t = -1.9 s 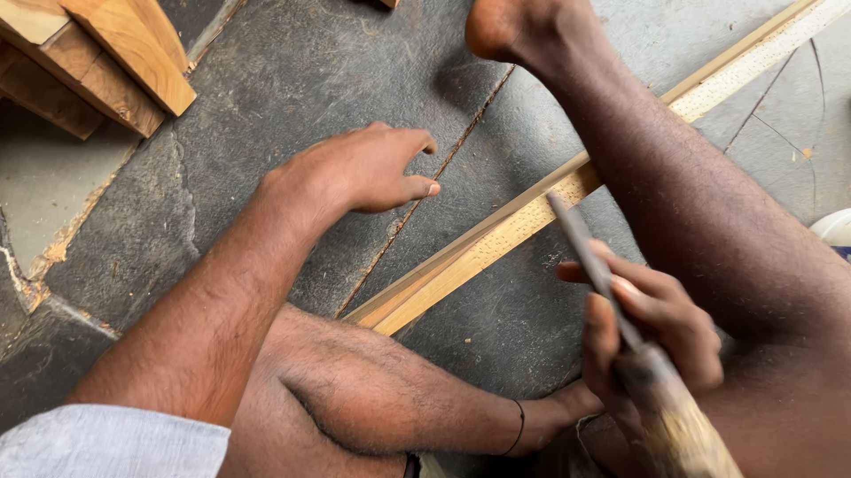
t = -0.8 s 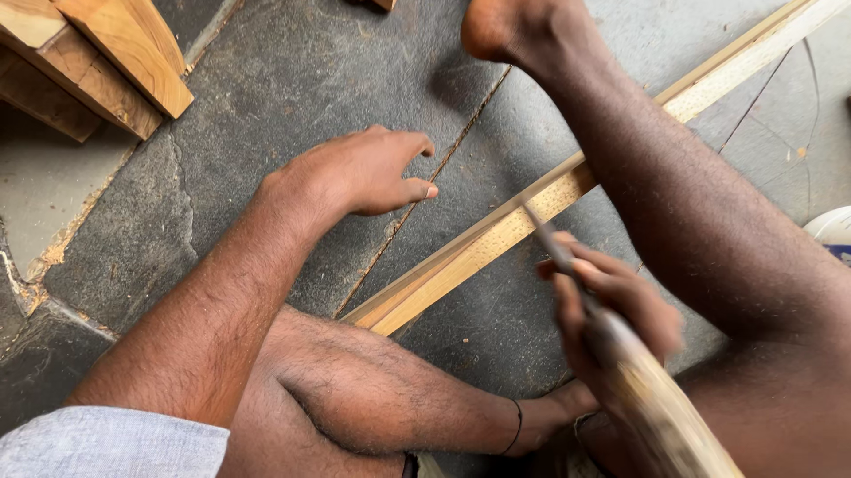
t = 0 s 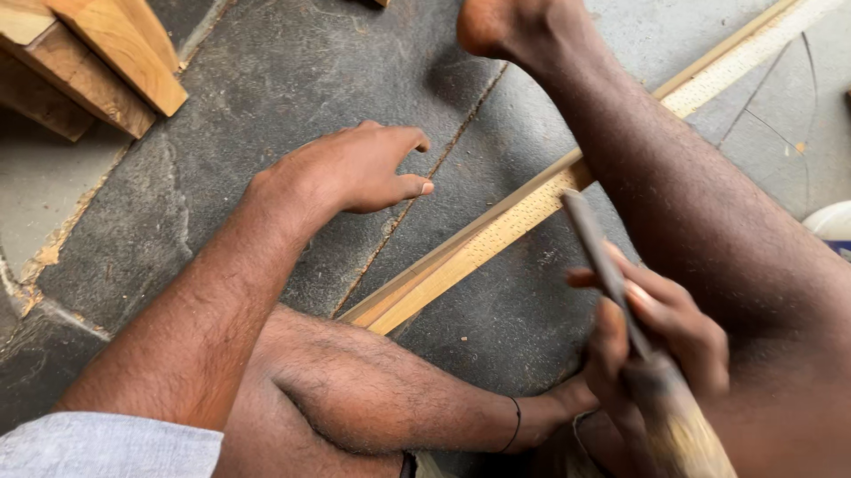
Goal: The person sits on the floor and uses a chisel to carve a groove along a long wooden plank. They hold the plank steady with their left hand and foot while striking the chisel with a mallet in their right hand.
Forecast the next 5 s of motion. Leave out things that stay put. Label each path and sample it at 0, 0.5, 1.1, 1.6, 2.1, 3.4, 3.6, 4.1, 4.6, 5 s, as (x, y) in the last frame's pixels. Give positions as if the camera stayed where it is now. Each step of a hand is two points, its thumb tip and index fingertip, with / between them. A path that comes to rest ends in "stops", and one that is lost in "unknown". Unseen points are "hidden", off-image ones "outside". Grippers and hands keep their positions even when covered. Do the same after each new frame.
wooden-handled chisel: (656, 378) (594, 336) (659, 365) (616, 334) (596, 318) outside outside outside (795, 464) (714, 448)
left hand: (424, 186)/(415, 142) (426, 183)/(417, 141) (423, 183)/(414, 141) (425, 179)/(416, 138) (426, 183)/(415, 140) (145, 443)/(148, 442) (158, 444)/(160, 442) (156, 441)/(158, 438) (158, 405)/(158, 402) (51, 351)/(47, 341)
right hand: (580, 288)/(597, 277) (539, 286)/(555, 280) (596, 291)/(614, 289) (559, 269)/(567, 255) (543, 265)/(558, 262) (647, 444)/(708, 400) (685, 444)/(733, 388) (698, 435)/(728, 377) (697, 402)/(736, 358) (619, 369)/(644, 370)

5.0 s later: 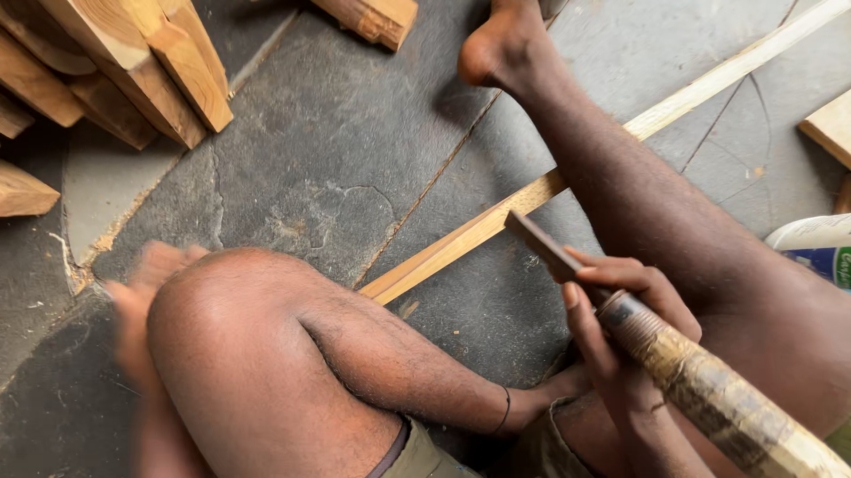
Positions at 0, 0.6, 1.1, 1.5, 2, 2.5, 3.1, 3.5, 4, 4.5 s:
wooden-handled chisel: (632, 323) (547, 270) (545, 276) (552, 276) (545, 285) (569, 307) (567, 311) (563, 316) (528, 291) (539, 293)
left hand: (131, 296)/(125, 292) (430, 158)/(425, 134) (472, 165)/(469, 146) (491, 146)/(486, 129) (431, 43)/outside (441, 174)/(432, 143) stops
right hand: (568, 278)/(583, 274) (500, 253)/(504, 236) (488, 264)/(509, 242) (502, 258)/(515, 243) (501, 255)/(512, 249) (531, 266)/(542, 262) (511, 269)/(527, 266) (507, 268)/(521, 266) (488, 239)/(502, 241) (503, 256)/(522, 253)

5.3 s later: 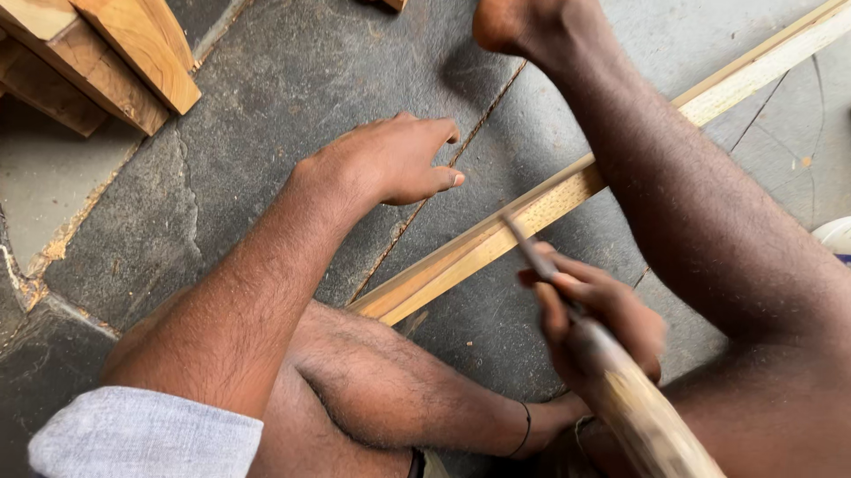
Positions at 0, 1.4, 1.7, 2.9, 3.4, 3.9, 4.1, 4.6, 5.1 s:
wooden-handled chisel: (598, 349) (582, 360) (610, 374) (592, 339) (409, 292) (520, 254) (584, 278) (609, 329) (585, 323)
left hand: (454, 179)/(442, 139) (453, 181)/(441, 138) (452, 179)/(441, 138) (454, 179)/(444, 138) (480, 259)/(437, 211) (541, 195)/(499, 164) (591, 217)/(564, 179) (476, 132)/(463, 81) (467, 199)/(460, 153)
right hand: (537, 292)/(563, 292) (533, 313)/(548, 302) (551, 305)/(569, 293) (526, 270)/(536, 256) (506, 326)/(500, 300) (487, 328)/(557, 252) (546, 315)/(613, 260) (578, 315)/(613, 289) (523, 289)/(550, 274)

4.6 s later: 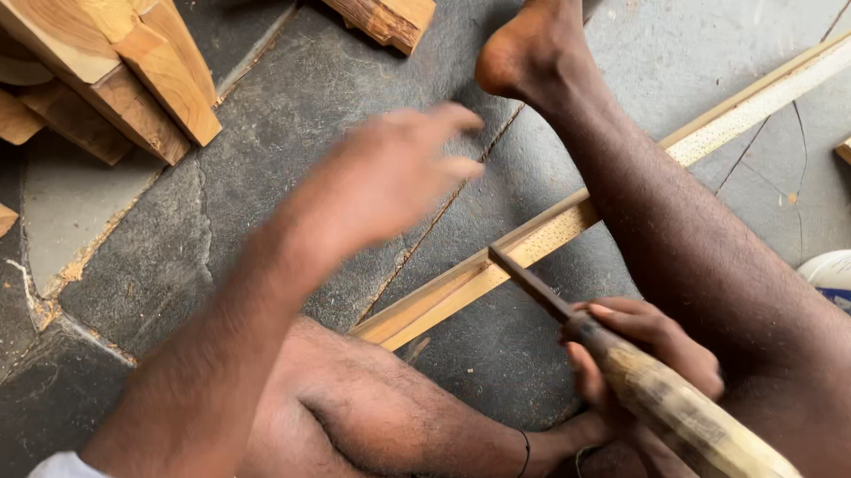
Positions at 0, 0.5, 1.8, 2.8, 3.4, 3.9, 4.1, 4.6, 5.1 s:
wooden-handled chisel: (605, 348) (582, 342) (586, 362) (631, 399) (579, 361) (598, 355) (586, 345) (587, 343) (642, 379)
left hand: (481, 164)/(470, 116) (471, 222)/(465, 178) (474, 216)/(462, 178) stops
right hand: (575, 334)/(608, 310) (523, 309)/(549, 295) (542, 322)/(559, 317) (582, 335)/(605, 328) (540, 312)/(556, 309) (560, 319)/(581, 305) (547, 311)/(565, 307) (548, 299)/(566, 292) (560, 316)/(575, 304)

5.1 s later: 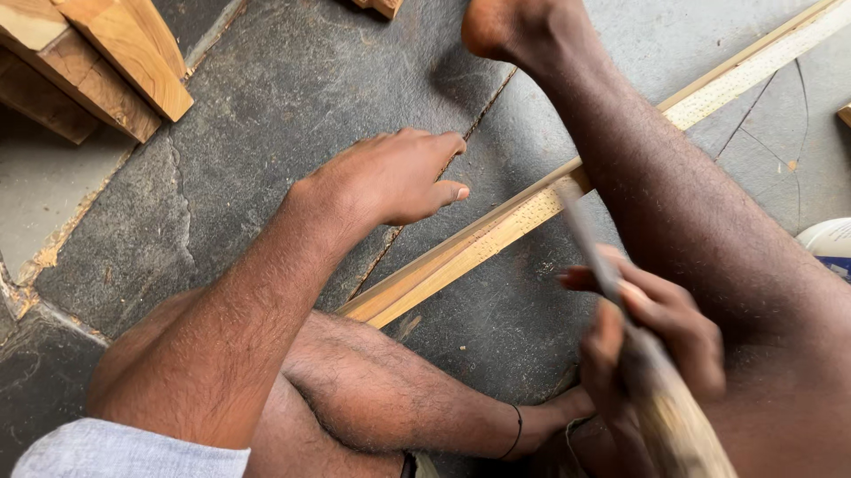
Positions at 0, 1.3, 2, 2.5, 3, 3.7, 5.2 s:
wooden-handled chisel: (644, 361) (600, 335) (616, 334) (584, 318) (617, 328) (653, 339) (641, 341)
left hand: (463, 190)/(456, 148) (463, 188)/(451, 158) (464, 187)/(451, 154) (464, 193)/(454, 151) (464, 205)/(467, 171) (505, 240)/(500, 217) (446, 237)/(451, 206)
right hand: (559, 297)/(574, 285) (572, 299)/(590, 290) (566, 278)/(584, 277) (542, 276)/(560, 269) (572, 279)/(592, 272) (604, 288)/(623, 286) (596, 297)/(617, 289)

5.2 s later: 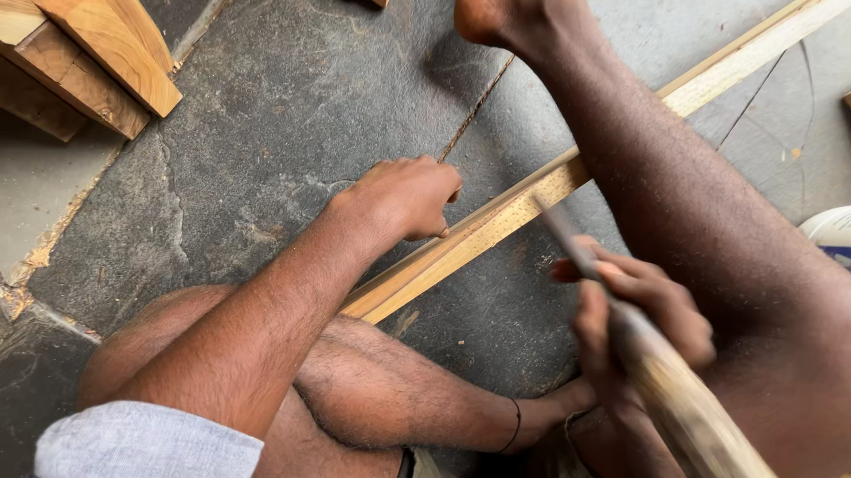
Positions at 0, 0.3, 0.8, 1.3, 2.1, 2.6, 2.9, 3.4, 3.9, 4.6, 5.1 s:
wooden-handled chisel: (636, 335) (610, 324) (658, 353) (600, 317) (595, 306) (634, 303) (756, 345) outside outside outside (600, 446)
long narrow wooden plank: (564, 175) (564, 175) (564, 175) (564, 175) (564, 175) (564, 175) (559, 202) (611, 292) (616, 303) (587, 347) (539, 312)
left hand: (441, 235)/(446, 204) (444, 239)/(446, 204) (444, 237)/(446, 208) (445, 240)/(442, 213) (431, 215)/(447, 211) (447, 219)/(467, 213) (502, 254)/(507, 203) (511, 241)/(497, 255) (528, 240)/(527, 233) (397, 353)/(378, 314) (404, 353)/(394, 316)
right hand: (590, 291)/(611, 283) (567, 278)/(582, 268) (608, 282)/(619, 275) (564, 277)/(584, 269) (546, 260)/(565, 258) (585, 249)/(598, 245) (704, 273)/(722, 276) outside outside outside (526, 384)/(535, 372)

